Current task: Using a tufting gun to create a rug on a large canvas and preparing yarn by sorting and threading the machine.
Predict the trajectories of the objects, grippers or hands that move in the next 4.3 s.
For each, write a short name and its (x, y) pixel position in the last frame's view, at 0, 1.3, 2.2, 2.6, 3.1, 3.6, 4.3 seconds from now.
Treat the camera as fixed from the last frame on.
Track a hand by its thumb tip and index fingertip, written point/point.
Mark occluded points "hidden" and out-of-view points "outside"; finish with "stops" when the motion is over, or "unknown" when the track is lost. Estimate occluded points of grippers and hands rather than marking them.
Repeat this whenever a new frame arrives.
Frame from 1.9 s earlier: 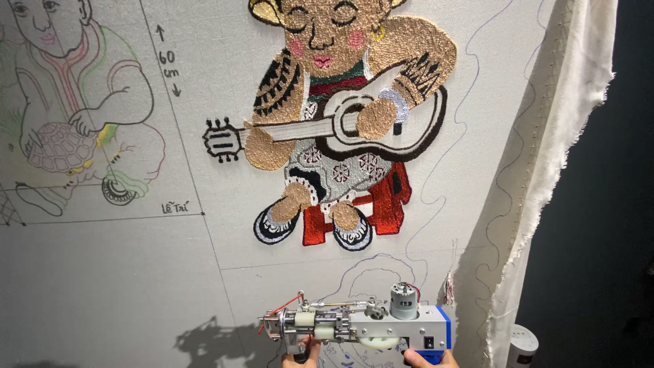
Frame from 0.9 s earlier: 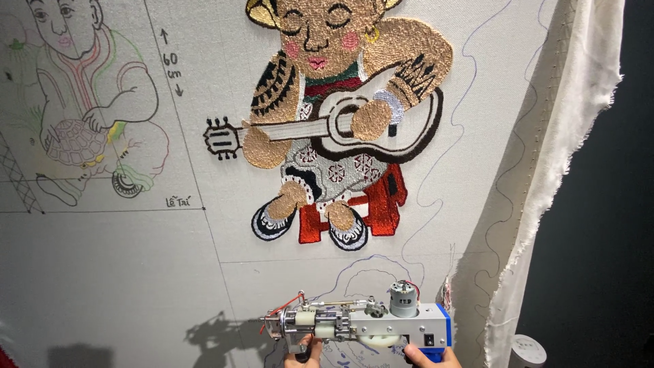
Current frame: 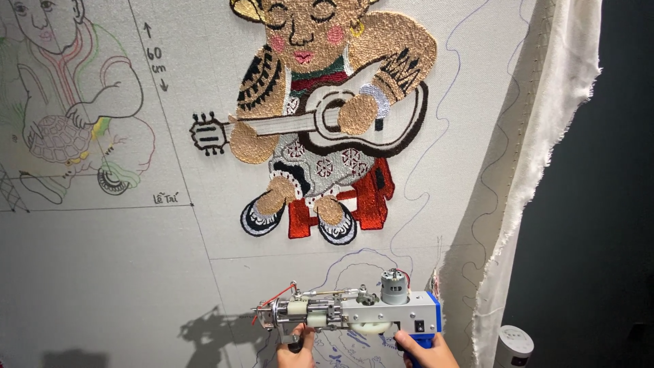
gray and blue tufting gun: (360, 313) (359, 316) (370, 324) stops
red yarn strand: (277, 295) (277, 299) (290, 300) (289, 298) stops
right hand: (398, 333)/(404, 333) (395, 335)/(408, 331) (406, 350)/(411, 351) (405, 348)/(412, 352) (403, 346)/(411, 348) (403, 343)/(414, 348) (406, 352)/(412, 355)

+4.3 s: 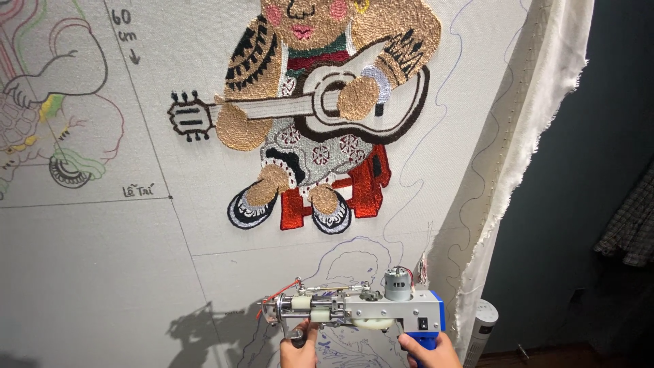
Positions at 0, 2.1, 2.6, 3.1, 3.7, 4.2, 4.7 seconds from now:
gray and blue tufting gun: (364, 310) (384, 330) (379, 339) (352, 322) (354, 343) (347, 348) (371, 353)
red yarn strand: (282, 289) (306, 290) (302, 295) (298, 266) (339, 278) hidden hidden
left hand: (315, 323)/(312, 322) (333, 323)/(338, 332) (326, 322)/(329, 323) (318, 311)/(325, 319) (345, 321)/(348, 316) (328, 326)/(326, 315) (353, 339)/(344, 320)

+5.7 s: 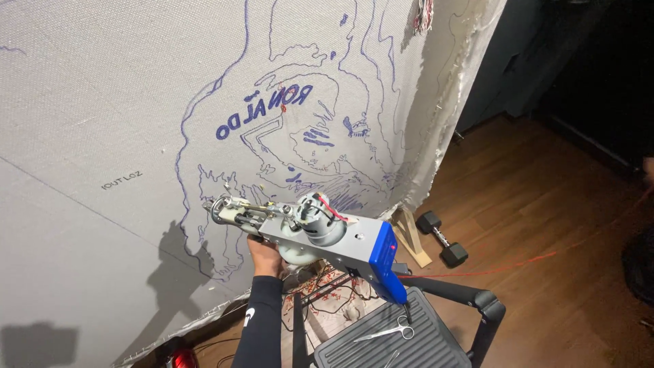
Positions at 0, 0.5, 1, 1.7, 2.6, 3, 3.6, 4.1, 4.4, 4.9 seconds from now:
gray and blue tufting gun: (305, 235) (337, 226) (362, 233) (454, 287) (438, 335) (432, 333) (436, 338) (435, 338) (454, 353) outside
red yarn strand: (531, 260) (483, 196) (534, 181) hidden hidden hidden hidden hidden (478, 311) (498, 203)
left hand: (273, 227)/(269, 219) (293, 220)/(294, 212) (285, 236)/(287, 244) (347, 238)/(345, 255) (376, 296)/(354, 292) (371, 295)/(343, 277) (371, 296)/(347, 280) (369, 292)/(351, 281) (367, 291)/(356, 268) (457, 228)/(449, 222)
right hand: (590, 171)/(615, 158) (506, 211)/(508, 194) (600, 160)/(588, 148) (459, 356)/(449, 327) outside outside/(415, 354) outside/(414, 357) outside (504, 329)/(512, 348) (595, 189)/(551, 188)

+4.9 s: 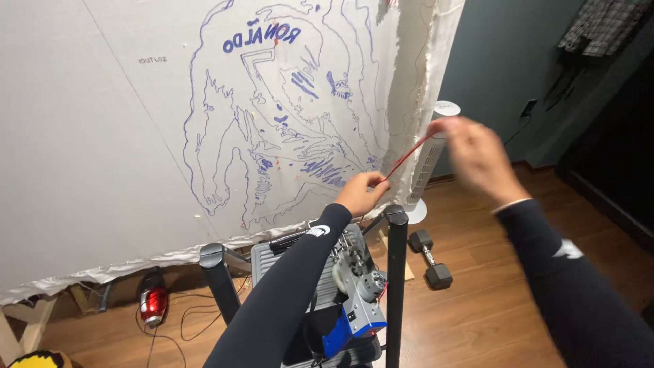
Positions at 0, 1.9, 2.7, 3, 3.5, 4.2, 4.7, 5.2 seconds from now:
red yarn strand: (409, 154) outside (586, 349) (604, 341) (597, 351) (540, 265) (542, 361) outside
left hand: (388, 185)/(387, 184) (618, 275)/(592, 288) (591, 275)/(567, 282) (591, 275)/(562, 279) (593, 263)/(569, 268) (536, 232)/(506, 240) (606, 289)/(575, 291) outside
right hand: (450, 123)/(432, 131) outside outside outside/(636, 326) outside outside outside outside

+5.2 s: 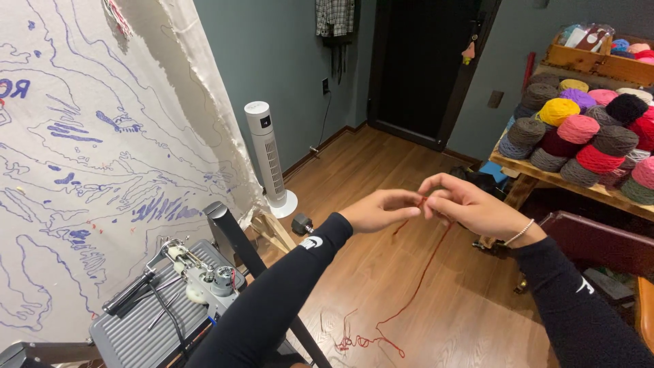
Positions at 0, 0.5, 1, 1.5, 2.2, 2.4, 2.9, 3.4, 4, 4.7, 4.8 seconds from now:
red yarn strand: (434, 250) (437, 248) (380, 237) (363, 226) (375, 245) (370, 229) (397, 259) (423, 279) (441, 255) (443, 262) (443, 282)
left hand: (414, 211)/(421, 203) (391, 212)/(403, 222) (368, 190)/(374, 170) (348, 193)/(350, 174) (371, 250)/(388, 234) (366, 233)/(377, 210) (391, 254)/(410, 257) (419, 269)/(436, 278) (419, 227)/(447, 228) (416, 230)/(454, 246) (426, 244)/(458, 268)
right hand: (434, 201)/(422, 195) (426, 199)/(421, 197) (375, 235)/(368, 239) (372, 243)/(370, 242) (380, 224)/(372, 225) (373, 243)/(363, 248) (412, 233)/(407, 240) (446, 258)/(440, 268) (441, 306)/(450, 317) (441, 296)/(437, 308) (457, 287)/(452, 298)

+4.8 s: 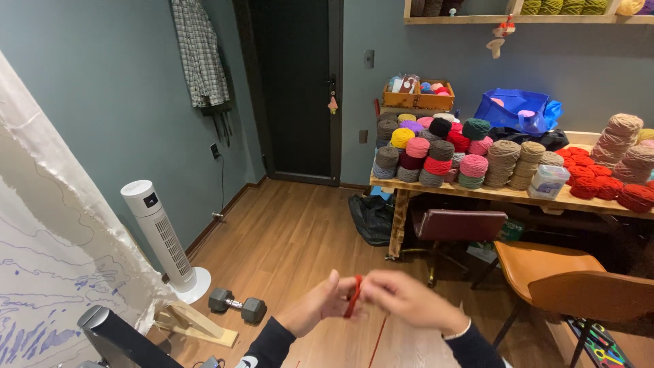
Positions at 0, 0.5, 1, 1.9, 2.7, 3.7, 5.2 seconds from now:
red yarn strand: (354, 295) (361, 299) (373, 291) (344, 286) (301, 279) outside outside
left hand: (328, 268)/(365, 279) (330, 259)/(377, 286) (333, 251)/(390, 282) (297, 247)/(360, 277) (235, 256)/(312, 263) (156, 367)/(209, 351) unknown
right hand: (364, 296)/(365, 307) (375, 279)/(375, 293) (388, 272)/(383, 285) (358, 261)/(356, 275) (315, 289)/(316, 300) (217, 347)/(212, 362) outside

